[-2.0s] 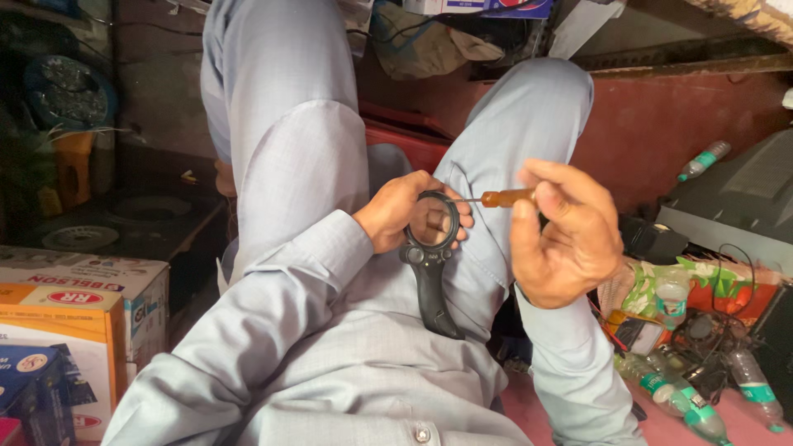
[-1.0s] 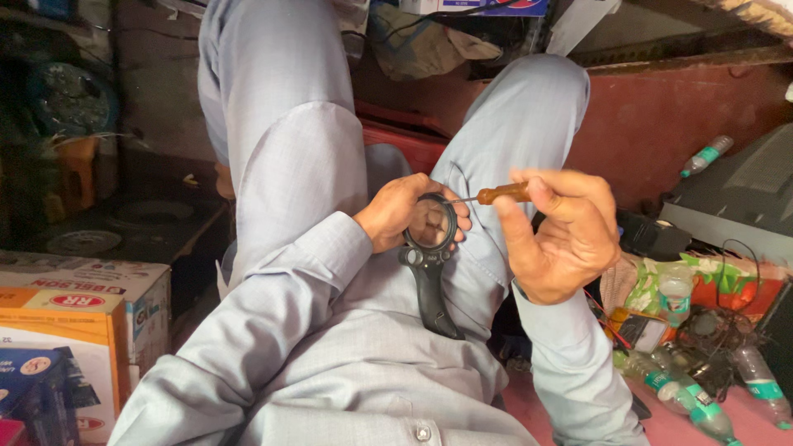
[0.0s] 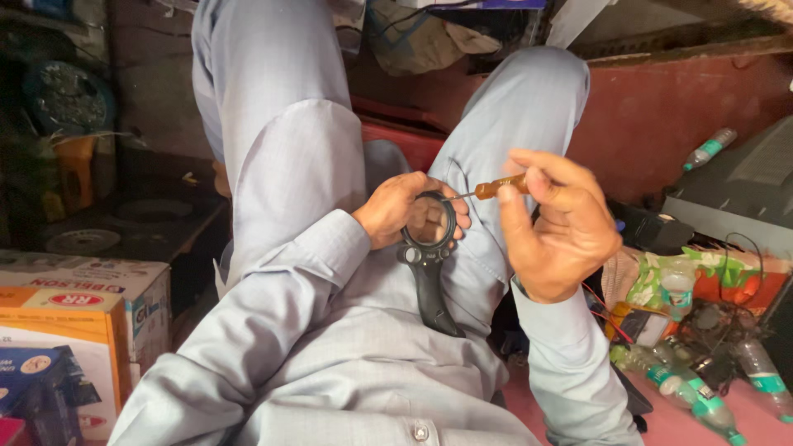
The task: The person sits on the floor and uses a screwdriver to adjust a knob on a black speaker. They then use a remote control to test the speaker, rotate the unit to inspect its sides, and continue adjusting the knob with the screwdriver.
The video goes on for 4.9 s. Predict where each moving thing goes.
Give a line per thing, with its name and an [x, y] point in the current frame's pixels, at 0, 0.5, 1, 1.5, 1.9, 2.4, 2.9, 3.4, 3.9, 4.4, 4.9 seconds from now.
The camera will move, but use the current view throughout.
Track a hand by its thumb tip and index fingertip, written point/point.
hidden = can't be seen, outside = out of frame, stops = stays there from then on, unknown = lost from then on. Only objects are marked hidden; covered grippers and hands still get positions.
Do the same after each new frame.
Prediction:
black magnifying glass: [428, 254] [428, 251] [428, 252] [431, 255] [429, 254] [431, 255] [431, 255] [439, 257] [442, 258] [464, 250] [457, 254]
amber-handled screwdriver: [492, 188] [496, 194] [492, 189] [500, 196] [500, 194] [497, 189] [505, 193] [592, 201] [519, 222] [526, 227] [515, 228]
left hand: [428, 180]/[455, 200] [432, 179]/[457, 200] [432, 176]/[459, 200] [433, 178]/[457, 200] [434, 177]/[458, 199] [437, 183]/[462, 207] [435, 181]/[460, 202] [448, 170]/[467, 191] [451, 167]/[466, 192] [452, 190]/[465, 199] [450, 200]/[468, 199]
right hand: [511, 194]/[532, 190] [512, 174]/[540, 184] [511, 192]/[532, 183] [517, 185]/[545, 187] [512, 193]/[548, 189] [514, 181]/[537, 179] [504, 190]/[538, 183] [583, 198]/[680, 198] [498, 224]/[507, 192] [496, 224]/[498, 211] [488, 227]/[485, 212]

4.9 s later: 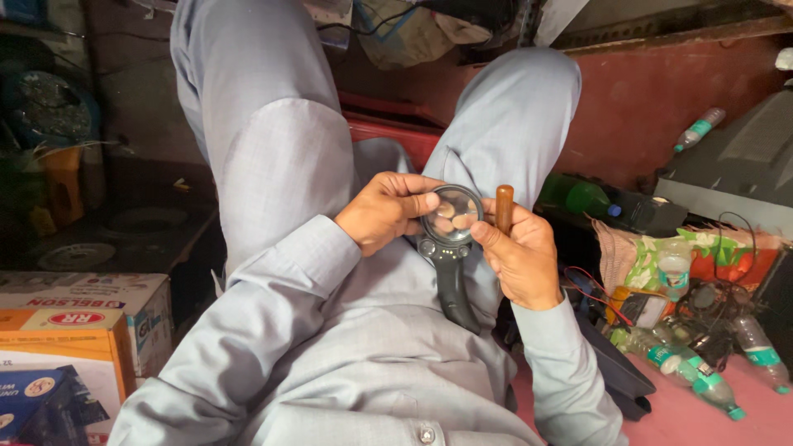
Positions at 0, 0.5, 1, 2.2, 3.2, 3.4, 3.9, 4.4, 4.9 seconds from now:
black magnifying glass: [447, 250] [448, 251] [450, 248] [469, 242] [473, 241] [472, 241] [471, 241] [465, 243] [459, 248]
amber-handled screwdriver: [503, 221] [499, 222] [515, 241] [518, 223] [524, 218] [525, 218] [519, 218] [514, 217] [509, 219]
left hand: [437, 197]/[455, 194] [437, 194]/[450, 198] [436, 192]/[444, 195] [437, 182]/[468, 188] [447, 186]/[473, 190] [445, 185]/[471, 190] [437, 184]/[462, 192] stops
right hand: [476, 221]/[472, 206] [479, 227]/[472, 225] [516, 210]/[488, 215] [506, 216]/[501, 222] [510, 218]/[497, 214] [510, 218]/[500, 214] [506, 214]/[496, 217] [503, 213]/[497, 219] [494, 216]/[487, 224]

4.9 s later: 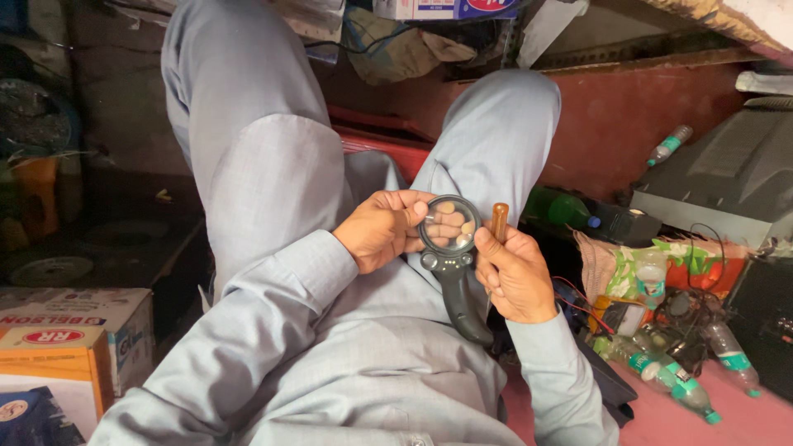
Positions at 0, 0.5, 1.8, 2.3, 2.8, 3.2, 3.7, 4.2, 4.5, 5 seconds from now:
black magnifying glass: [447, 261] [440, 255] [342, 175] hidden hidden hidden hidden hidden hidden hidden
amber-handled screwdriver: [497, 233] [491, 234] [414, 217] [392, 139] [372, 66] [378, 134] hidden hidden hidden hidden
left hand: [426, 203]/[447, 207] [417, 199]/[438, 199] [292, 166]/[310, 134] [288, 154]/[305, 127] [295, 138]/[319, 119] [312, 162]/[325, 141] [272, 164]/[294, 140] [333, 167]/[339, 145] [500, 56]/[505, 15] outside
right hand: [483, 229]/[475, 238] [472, 230]/[466, 239] [379, 236]/[377, 204] outside [360, 71]/[361, 52] [383, 117]/[367, 98] outside [392, 176]/[395, 148] [429, 177]/[429, 168] [421, 165]/[417, 163]

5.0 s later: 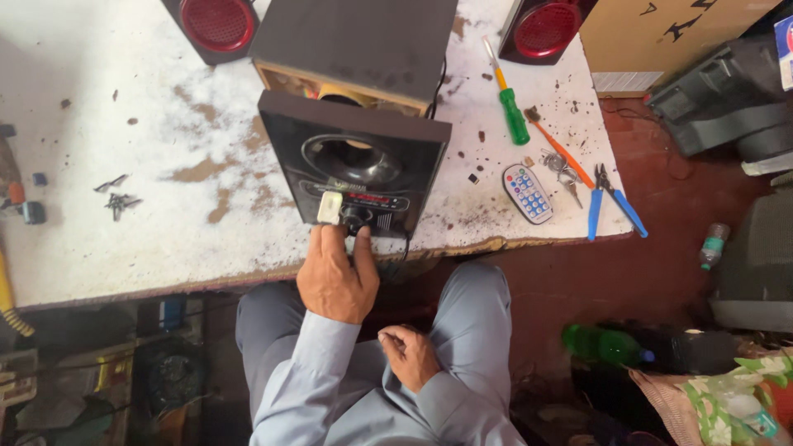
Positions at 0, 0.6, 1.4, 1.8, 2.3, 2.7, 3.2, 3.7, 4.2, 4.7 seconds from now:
small white remote with blue buttons: [527, 193] [527, 193] [527, 193] [527, 193] [527, 193] [525, 185] [538, 179] [492, 263] [463, 283] [463, 285]
right hand: [381, 338]/[382, 335] [383, 334]/[382, 333] [383, 333]/[382, 334] [404, 323]/[402, 318] [517, 199]/[539, 177] [513, 192]/[527, 181] [527, 194]/[552, 166] [481, 267]/[486, 239] [470, 301]/[464, 254] [472, 293]/[457, 262]

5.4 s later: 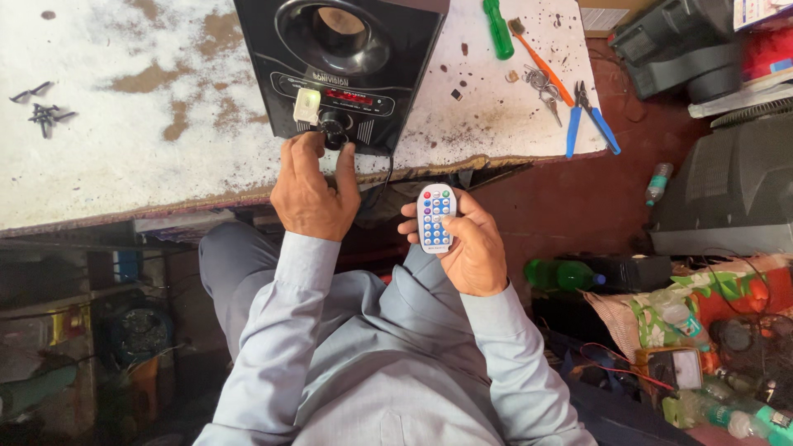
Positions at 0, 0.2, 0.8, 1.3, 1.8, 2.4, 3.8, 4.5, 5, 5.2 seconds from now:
small white remote with blue buttons: [436, 218] [436, 220] [433, 222] [435, 229] [409, 266] [400, 270] [400, 267] [402, 267] [398, 268] [395, 269]
left hand: [346, 146]/[321, 134] [346, 144]/[323, 139] [348, 148]/[323, 135] [344, 148]/[322, 135] [343, 146]/[321, 131] [345, 147]/[321, 135] [347, 143]/[311, 129] [346, 131]/[314, 125] [348, 133]/[315, 118] [350, 133]/[315, 118]
right hand: [449, 220]/[428, 194] [450, 228]/[427, 197] [450, 236]/[425, 198] [437, 223]/[421, 208] [409, 257]/[393, 256] [395, 259]/[380, 255] [404, 264]/[382, 247] [419, 260]/[386, 243] [411, 259]/[380, 245] [407, 256]/[377, 249]

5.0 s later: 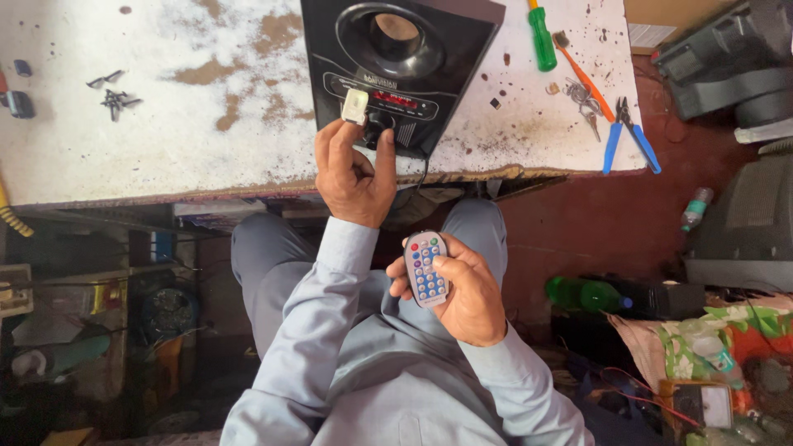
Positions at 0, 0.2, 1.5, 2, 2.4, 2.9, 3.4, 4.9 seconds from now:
small white remote with blue buttons: [428, 269] [425, 270] [423, 278] [419, 279] [419, 278] [416, 277] [414, 278] hidden
right hand: [441, 261]/[411, 245] [438, 258]/[408, 249] [431, 255]/[406, 260] [428, 255]/[402, 262] [428, 255]/[402, 261] [424, 253]/[399, 262] [423, 252]/[398, 261] [428, 211]/[406, 214]

